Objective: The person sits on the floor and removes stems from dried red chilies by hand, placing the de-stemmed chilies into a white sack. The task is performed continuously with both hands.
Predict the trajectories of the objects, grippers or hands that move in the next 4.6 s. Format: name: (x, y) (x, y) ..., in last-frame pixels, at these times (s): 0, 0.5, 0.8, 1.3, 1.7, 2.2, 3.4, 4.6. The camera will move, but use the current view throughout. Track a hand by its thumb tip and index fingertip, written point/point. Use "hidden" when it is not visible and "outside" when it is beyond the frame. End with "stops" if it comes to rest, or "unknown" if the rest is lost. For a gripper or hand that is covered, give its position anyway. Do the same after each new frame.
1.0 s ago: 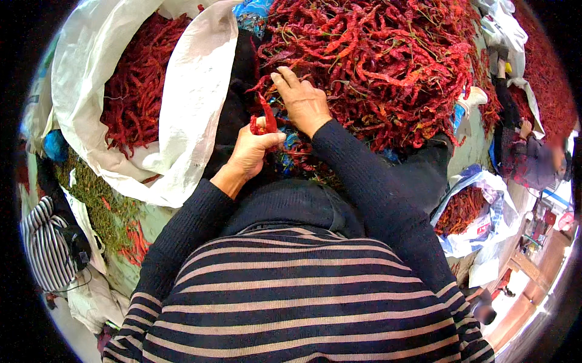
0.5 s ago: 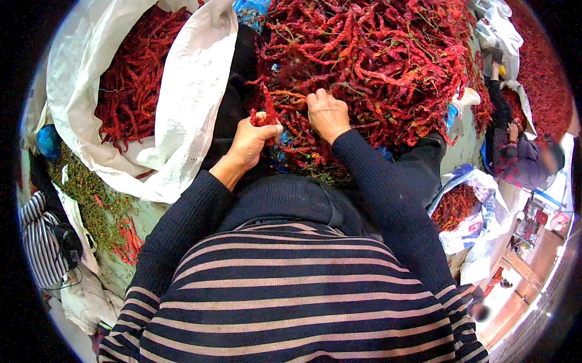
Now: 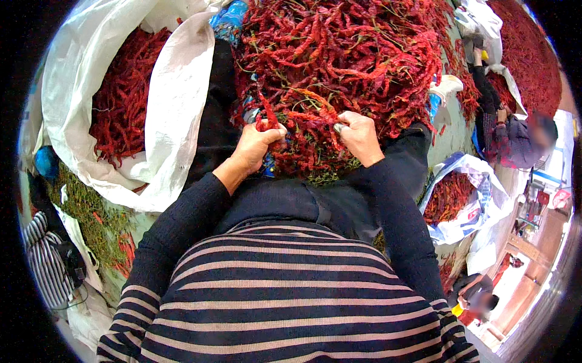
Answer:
bunch of dried red chilies: (268, 119) (307, 114) (337, 113) (282, 90) (275, 98) (289, 123) (272, 89) (315, 140)
orange-red dried chili: (318, 102) (332, 120) (363, 99) (314, 69) (308, 78) (325, 111) (296, 68) (341, 142)
left hand: (283, 131)/(285, 129) (319, 127)/(324, 120) (348, 134)/(354, 122) (304, 101)/(307, 98) (295, 111)/(295, 105) (303, 138)/(304, 135) (293, 102)/(295, 92) (320, 155)/(321, 147)
right hand: (338, 126)/(337, 122) (336, 139)/(333, 136) (349, 145)/(354, 128) (315, 140)/(318, 123) (329, 119)/(322, 118) (319, 133)/(321, 132) (306, 124)/(310, 116) (329, 147)/(334, 151)

